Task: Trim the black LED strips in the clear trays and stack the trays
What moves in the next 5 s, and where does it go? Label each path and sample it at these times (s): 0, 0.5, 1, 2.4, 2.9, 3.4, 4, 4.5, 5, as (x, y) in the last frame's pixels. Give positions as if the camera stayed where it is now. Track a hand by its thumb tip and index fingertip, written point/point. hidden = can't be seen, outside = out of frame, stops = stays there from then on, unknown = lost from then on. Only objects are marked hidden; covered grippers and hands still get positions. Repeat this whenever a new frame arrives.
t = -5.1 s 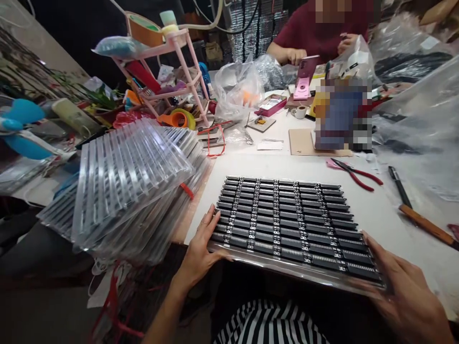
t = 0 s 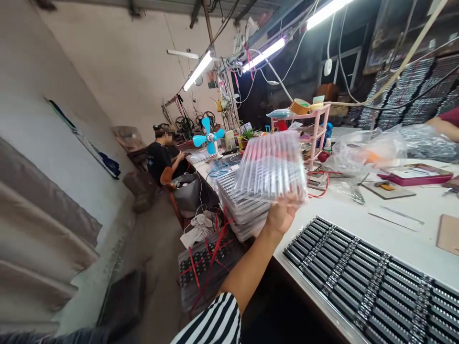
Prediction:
clear ribbed plastic tray: (369, 285) (369, 285) (369, 285) (369, 285) (385, 285) (394, 294) (400, 301) (384, 332) (458, 315)
clear ribbed plastic tray: (273, 168) (402, 273) (395, 303) (383, 284) (386, 287) (391, 289) (396, 296) (382, 328) (449, 310)
set of black LED strips: (369, 282) (369, 282) (369, 282) (369, 282) (386, 283) (394, 290) (399, 297) (384, 329) (454, 313)
left hand: (298, 195)/(298, 187) (294, 224)/(300, 216) (297, 236)/(296, 232) (317, 236)/(317, 220) (309, 235)/(312, 223) (307, 232)/(311, 224) (304, 238)/(308, 230) (282, 257)/(295, 246) (291, 221)/(295, 218)

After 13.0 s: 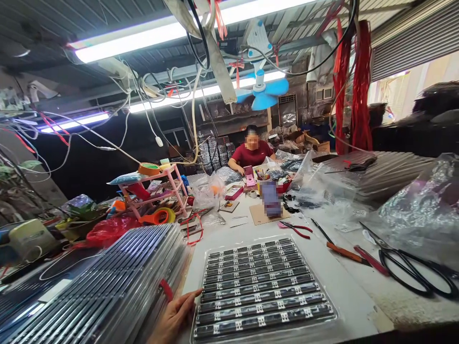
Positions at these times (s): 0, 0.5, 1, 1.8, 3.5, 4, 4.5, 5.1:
clear ribbed plastic tray: (257, 285) (257, 285) (259, 284) (260, 282) (262, 278) (277, 241) (303, 220) (308, 214)
clear ribbed plastic tray: (257, 289) (257, 289) (259, 288) (261, 288) (270, 291) (270, 291) (266, 287) (265, 283)
set of black LED strips: (257, 285) (257, 285) (259, 284) (261, 284) (268, 287) (268, 287) (265, 283) (264, 280)
left hand: (194, 293)/(205, 291) (197, 307)/(202, 293) (199, 309)/(201, 295) (198, 316)/(201, 300) (201, 317)/(205, 299) (183, 310)/(191, 295) (198, 312)/(201, 295) (231, 318)/(214, 286)

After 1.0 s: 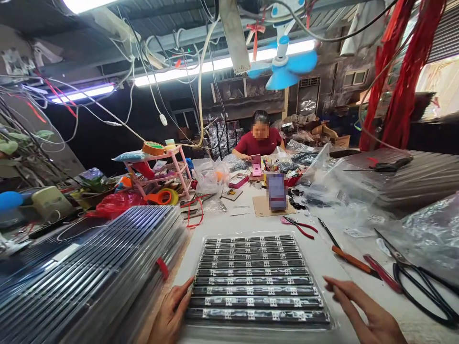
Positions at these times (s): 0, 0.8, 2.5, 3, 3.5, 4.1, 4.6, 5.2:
clear ribbed plastic tray: (252, 277) (254, 276) (256, 275) (278, 238) (309, 219) (316, 215) (307, 208) (261, 270)
clear ribbed plastic tray: (252, 281) (255, 282) (263, 287) (263, 287) (260, 282) (259, 278) (258, 274) (259, 282)
set of black LED strips: (252, 277) (255, 278) (262, 282) (262, 282) (259, 278) (259, 276) (258, 272) (258, 278)
left hand: (190, 294)/(194, 279) (189, 300)/(193, 284) (191, 302)/(197, 284) (174, 293)/(184, 278) (189, 296)/(194, 280) (221, 307)/(208, 274) (237, 313)/(229, 275) (158, 276)/(184, 263)
right hand: (335, 297)/(323, 285) (313, 270)/(308, 261) (311, 263)/(311, 256) (329, 253)/(322, 241) (360, 273)/(344, 259) (366, 277)/(354, 260) (361, 271)/(351, 259) (316, 257)/(314, 241)

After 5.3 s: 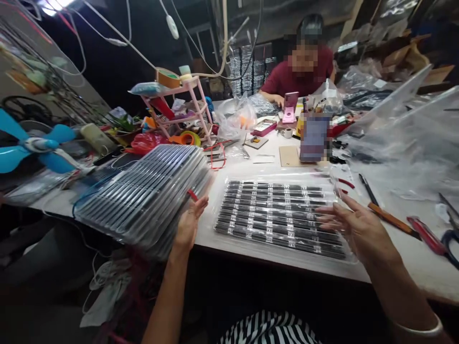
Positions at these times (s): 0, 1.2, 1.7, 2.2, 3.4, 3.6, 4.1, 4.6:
clear ribbed plastic tray: (278, 212) (271, 212) (277, 253) (280, 186) (272, 223) (273, 226) (275, 222) (275, 221)
clear ribbed plastic tray: (276, 218) (270, 216) (277, 257) (278, 192) (272, 219) (272, 216) (172, 162) (172, 171)
set of black LED strips: (276, 215) (271, 213) (277, 254) (279, 192) (273, 219) stops
left hand: (192, 199)/(207, 196) (230, 212)/(227, 196) (207, 251)/(217, 235) (206, 191)/(211, 189) (223, 213)/(223, 205) (217, 213)/(217, 202) (183, 208)/(160, 191) (222, 233)/(217, 209)
right hand: (331, 205)/(333, 191) (329, 211)/(317, 197) (372, 281)/(347, 247) (367, 210)/(357, 209) (331, 233)/(325, 217) (335, 232)/(330, 214) (341, 228)/(337, 214) (338, 231)/(334, 219)

